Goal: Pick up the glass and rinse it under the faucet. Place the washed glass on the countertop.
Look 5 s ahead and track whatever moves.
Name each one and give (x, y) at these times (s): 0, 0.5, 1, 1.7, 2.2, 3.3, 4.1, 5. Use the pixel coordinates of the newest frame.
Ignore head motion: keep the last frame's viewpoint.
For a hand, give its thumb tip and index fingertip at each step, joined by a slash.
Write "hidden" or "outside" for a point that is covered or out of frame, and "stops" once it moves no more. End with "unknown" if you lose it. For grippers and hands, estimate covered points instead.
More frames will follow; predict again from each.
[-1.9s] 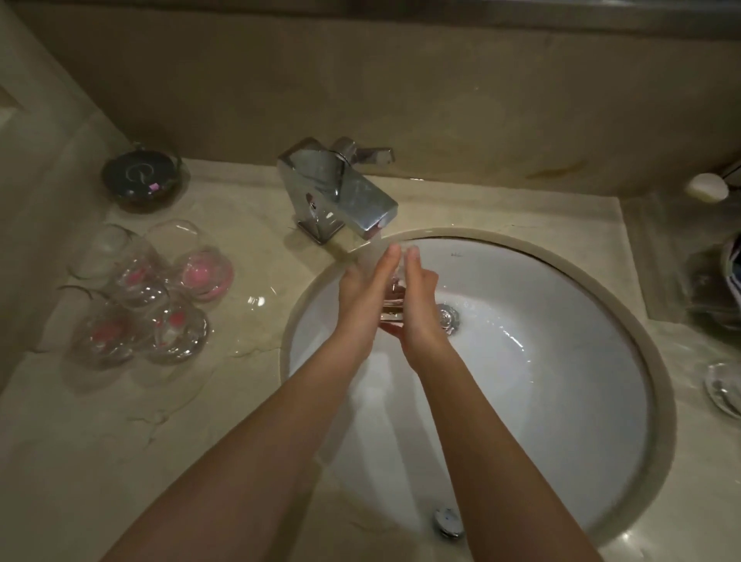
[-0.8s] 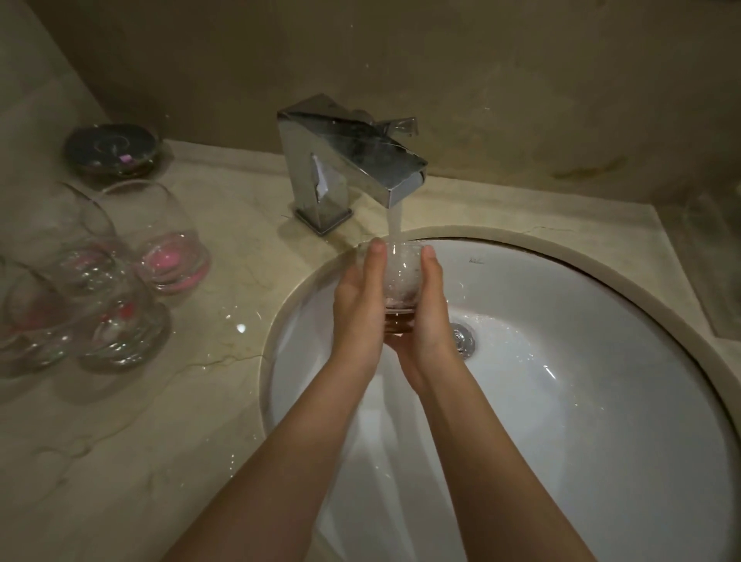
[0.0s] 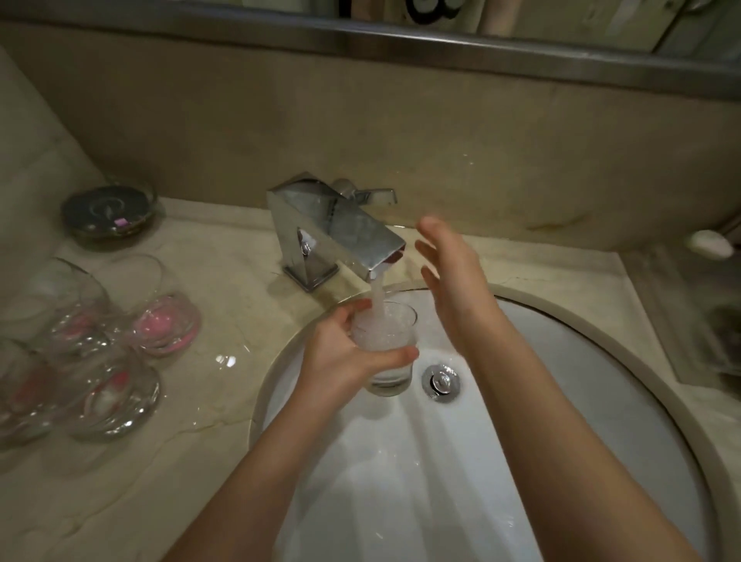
clear drinking glass: (386, 346) (374, 351) (386, 361) (415, 419) (547, 508) outside outside outside
clear drinking glass: (21, 392) (21, 392) (21, 392) (21, 392) (21, 392) (21, 392) (21, 392) (43, 376)
left hand: (420, 355)/(380, 309) (406, 363)/(369, 308) (415, 372)/(380, 318) (430, 362)/(432, 406) outside/(574, 448) outside (251, 535)/(280, 375) outside
right hand: (413, 219)/(414, 214) (395, 203)/(390, 178) (419, 271)/(409, 261) (417, 365)/(407, 407) outside/(603, 461) outside (416, 431)/(359, 343) outside

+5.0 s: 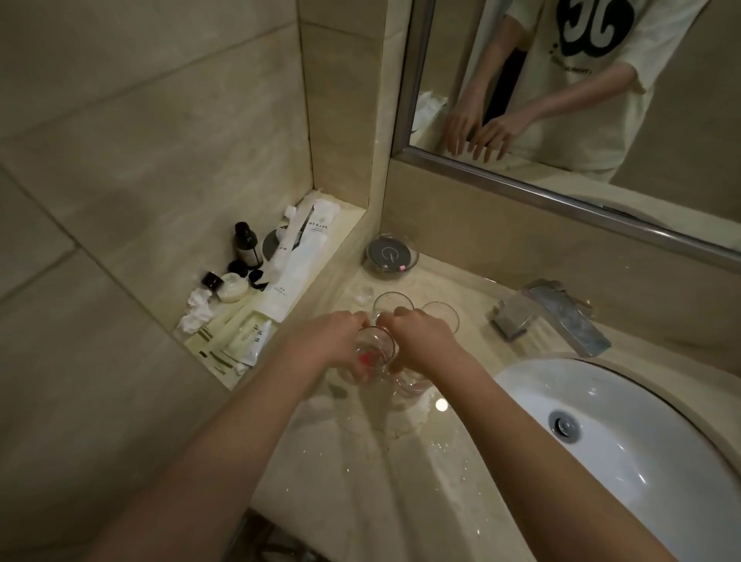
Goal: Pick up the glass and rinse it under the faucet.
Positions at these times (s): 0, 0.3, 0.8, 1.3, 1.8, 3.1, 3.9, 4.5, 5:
clear drinking glass: (372, 351) (374, 352) (372, 374) (490, 422) (555, 421) (540, 381) (554, 389) stops
left hand: (366, 382)/(369, 327) (371, 383)/(371, 325) (370, 405)/(369, 351) (513, 473)/(509, 396) (591, 457)/(586, 403) (593, 396)/(557, 362) (593, 374)/(595, 379) (596, 383)/(600, 381) (592, 390)/(591, 384)
right hand: (393, 366)/(379, 320) (387, 369)/(377, 322) (379, 391)/(378, 348) (529, 468)/(523, 407) (599, 448)/(599, 409) (601, 318)/(591, 330) (600, 371)/(582, 376) (613, 367)/(592, 390) (614, 371)/(589, 398)

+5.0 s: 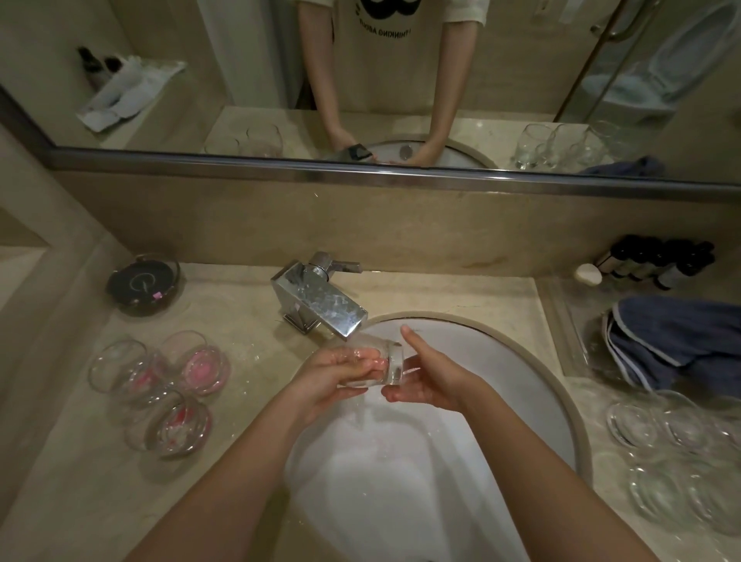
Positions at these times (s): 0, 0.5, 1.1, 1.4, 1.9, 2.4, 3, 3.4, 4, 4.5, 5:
clear drinking glass: (374, 362) (380, 361) (379, 368) (375, 362) (369, 362) (374, 364) (369, 368) (360, 364) (355, 356) (357, 363) (354, 367)
left hand: (374, 363)/(379, 354) (381, 361)/(386, 350) (383, 365)/(390, 359) (374, 361)/(383, 355) (369, 353)/(377, 351) (376, 365)/(384, 355) (381, 351)/(361, 342) (360, 335)/(349, 328) (352, 338)/(340, 320) (373, 358)/(348, 329) (363, 356)/(354, 339)
right hand: (393, 332)/(384, 367) (392, 340)/(384, 353) (396, 341)/(386, 375) (379, 372)/(382, 343) (375, 355)/(371, 345) (381, 370)/(377, 341) (388, 351)/(360, 376) (369, 333)/(353, 347) (374, 327)/(341, 335) (376, 331)/(339, 344) (370, 335)/(348, 343)

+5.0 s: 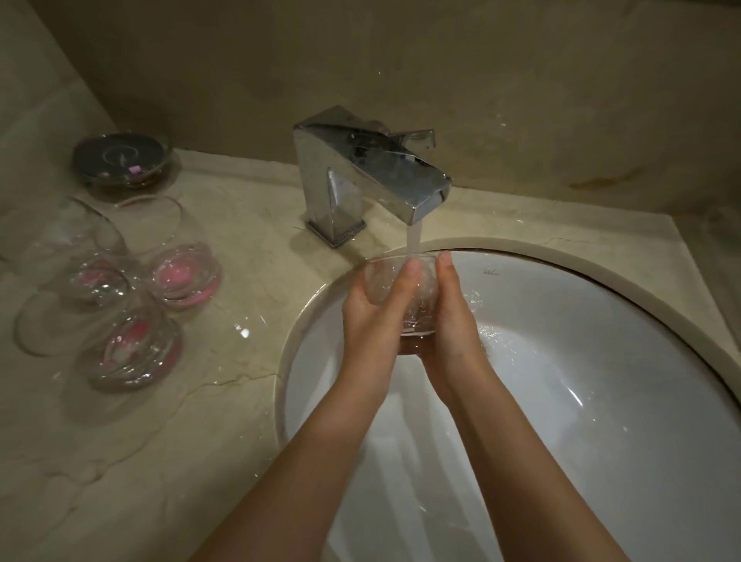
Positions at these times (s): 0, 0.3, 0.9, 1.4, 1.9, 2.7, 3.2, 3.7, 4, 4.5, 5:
clear drinking glass: (405, 297) (405, 302) (413, 303) (410, 301) (414, 313) (424, 301) (424, 310) (422, 317) (441, 315) (493, 407) hidden
left hand: (429, 266)/(408, 259) (437, 266)/(413, 260) (438, 268)/(419, 260) (438, 261)/(421, 262) (438, 274)/(428, 272) (452, 287)/(424, 274) (453, 296)/(423, 280) (441, 302)/(420, 281) (456, 286)/(435, 287) (476, 326)/(480, 379) outside/(701, 441)
right hand: (437, 248)/(394, 269) (423, 251)/(380, 266) (448, 247)/(389, 265) (439, 251)/(385, 265) (441, 249)/(405, 280) (494, 174)/(456, 181) (444, 138)/(426, 127) (441, 154)/(425, 132) (454, 244)/(437, 224) (466, 329)/(451, 361) outside/(731, 468)

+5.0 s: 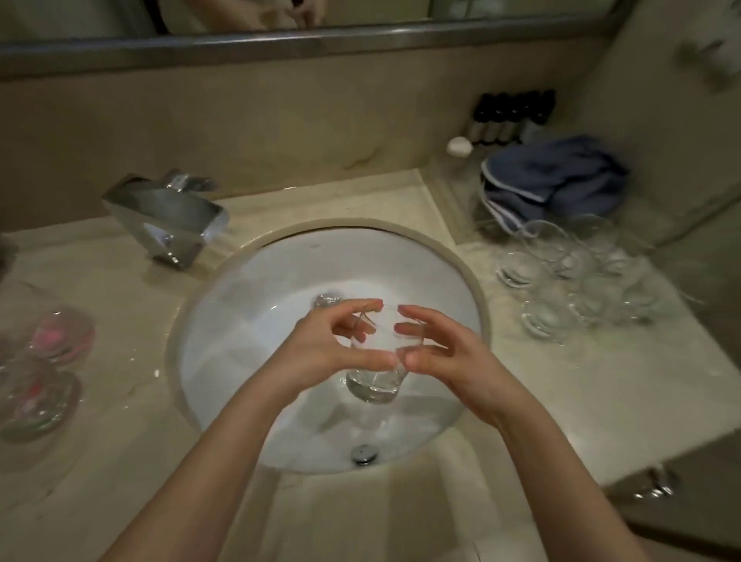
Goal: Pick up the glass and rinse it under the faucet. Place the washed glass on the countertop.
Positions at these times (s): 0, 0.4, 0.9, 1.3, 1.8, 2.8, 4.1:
clear drinking glass: (380, 359) (636, 361) outside outside outside (722, 368) hidden
clear drinking glass: (29, 397) (29, 397) (29, 397) (29, 397) (29, 397) (29, 397) (48, 394)
left hand: (395, 362)/(385, 305) (561, 392)/(562, 319) (707, 394)/(708, 338) (704, 375)/(697, 313) (701, 367)/(686, 301) (336, 443)/(325, 374) (38, 451)/(19, 370)
right hand: (401, 363)/(397, 312) (570, 402)/(587, 332) (706, 403)/outside (707, 378)/outside (694, 368)/(731, 314) (381, 422)/(360, 363) (33, 433)/(10, 365)

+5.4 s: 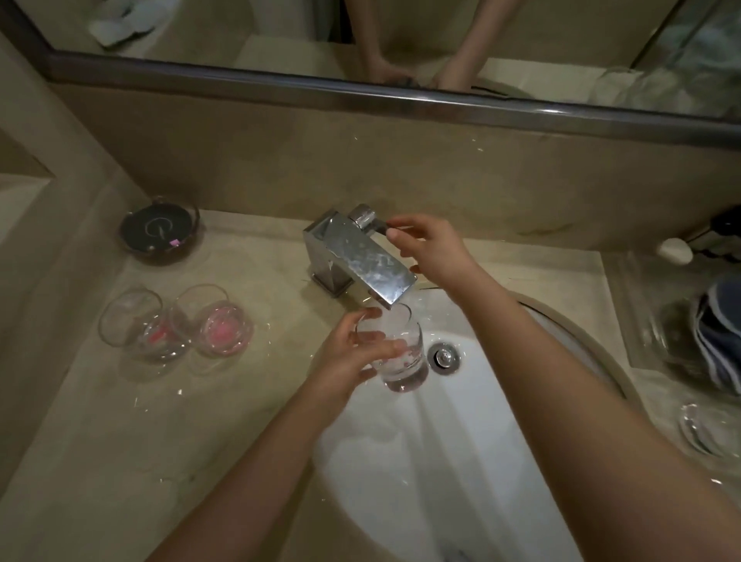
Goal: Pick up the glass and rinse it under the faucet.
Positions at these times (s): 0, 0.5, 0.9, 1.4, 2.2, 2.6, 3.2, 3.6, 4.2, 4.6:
clear drinking glass: (395, 349) (409, 346) (410, 348) (402, 338) (424, 337) (424, 339) (418, 338) (425, 344) (416, 352) (416, 349)
left hand: (409, 351)/(388, 311) (419, 347)/(404, 313) (419, 352)/(406, 314) (407, 334)/(397, 303) (429, 353)/(433, 345) (423, 321)/(430, 335) (422, 318)/(435, 327) (422, 316)/(432, 320) (426, 335)/(429, 333) (429, 333)/(429, 335)
right hand: (388, 231)/(387, 221) (391, 226)/(386, 216) (393, 222)/(388, 212) (421, 320)/(381, 337) (444, 304)/(407, 340) (435, 308)/(414, 347) (430, 331)/(418, 332) (426, 347)/(421, 335) (432, 334)/(420, 334) (429, 322)/(409, 338)

